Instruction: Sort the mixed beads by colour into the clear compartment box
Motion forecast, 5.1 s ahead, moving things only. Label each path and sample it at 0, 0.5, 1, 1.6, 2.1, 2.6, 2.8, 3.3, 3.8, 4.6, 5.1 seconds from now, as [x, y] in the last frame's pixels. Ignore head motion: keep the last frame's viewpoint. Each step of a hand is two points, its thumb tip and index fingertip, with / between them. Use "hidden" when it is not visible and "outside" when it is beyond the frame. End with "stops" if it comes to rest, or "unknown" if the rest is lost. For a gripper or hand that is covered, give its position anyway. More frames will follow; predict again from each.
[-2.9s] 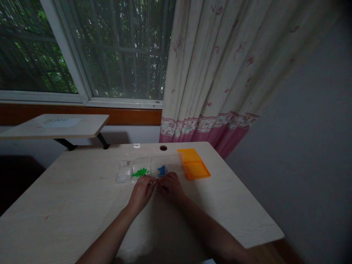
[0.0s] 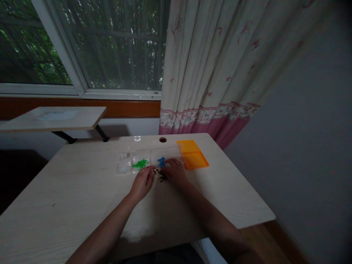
right hand: [164, 172]/[162, 170] [164, 172]/[162, 170] [165, 169]/[162, 168] [165, 169]/[164, 168] [168, 168]/[166, 168] [165, 173]/[163, 171] [164, 173]/[162, 171] [164, 173]/[163, 172] [163, 173]/[162, 172] [170, 160]/[169, 160] [171, 162]/[169, 162]

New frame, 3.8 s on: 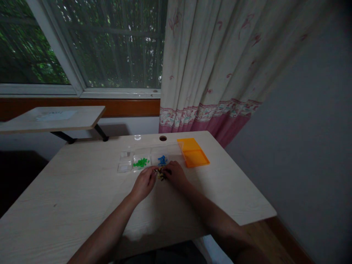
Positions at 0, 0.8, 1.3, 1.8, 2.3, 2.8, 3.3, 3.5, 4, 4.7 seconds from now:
left hand: [155, 174]/[158, 169] [155, 174]/[158, 169] [155, 174]/[159, 169] [155, 174]/[159, 169] [160, 183]/[162, 176] [162, 185]/[162, 178] [161, 182]/[162, 180] [161, 181]/[162, 180] [161, 180]/[162, 178] [140, 155]/[141, 143]
right hand: [164, 171]/[163, 171] [171, 159]/[169, 159] [171, 161]/[169, 160] [170, 169]/[168, 168] [169, 170]/[169, 169] [169, 171]/[168, 170] [169, 171]/[168, 171] [169, 172]/[168, 171] [168, 171]/[166, 170] [171, 164]/[169, 164]

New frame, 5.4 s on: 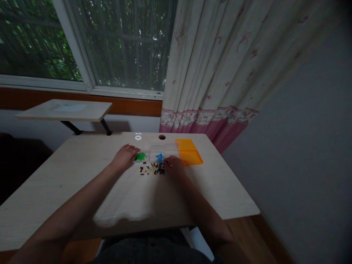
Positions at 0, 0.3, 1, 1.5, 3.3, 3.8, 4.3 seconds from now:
clear box with green beads: [140, 156] [141, 157] [140, 156] [141, 156] hidden [144, 143] [144, 143]
right hand: [165, 162]/[163, 163] [168, 159]/[166, 160] [167, 159]/[166, 161] [167, 160]/[165, 161] [162, 159]/[161, 160] [182, 154]/[182, 154] [186, 156]/[185, 157]

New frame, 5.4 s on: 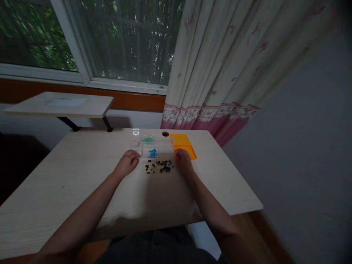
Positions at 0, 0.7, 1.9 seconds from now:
left hand: [138, 158]/[141, 158] [135, 156]/[139, 155] [147, 164]/[150, 161]
right hand: [178, 153]/[175, 151] [167, 165]/[164, 162] [166, 163]/[163, 162]

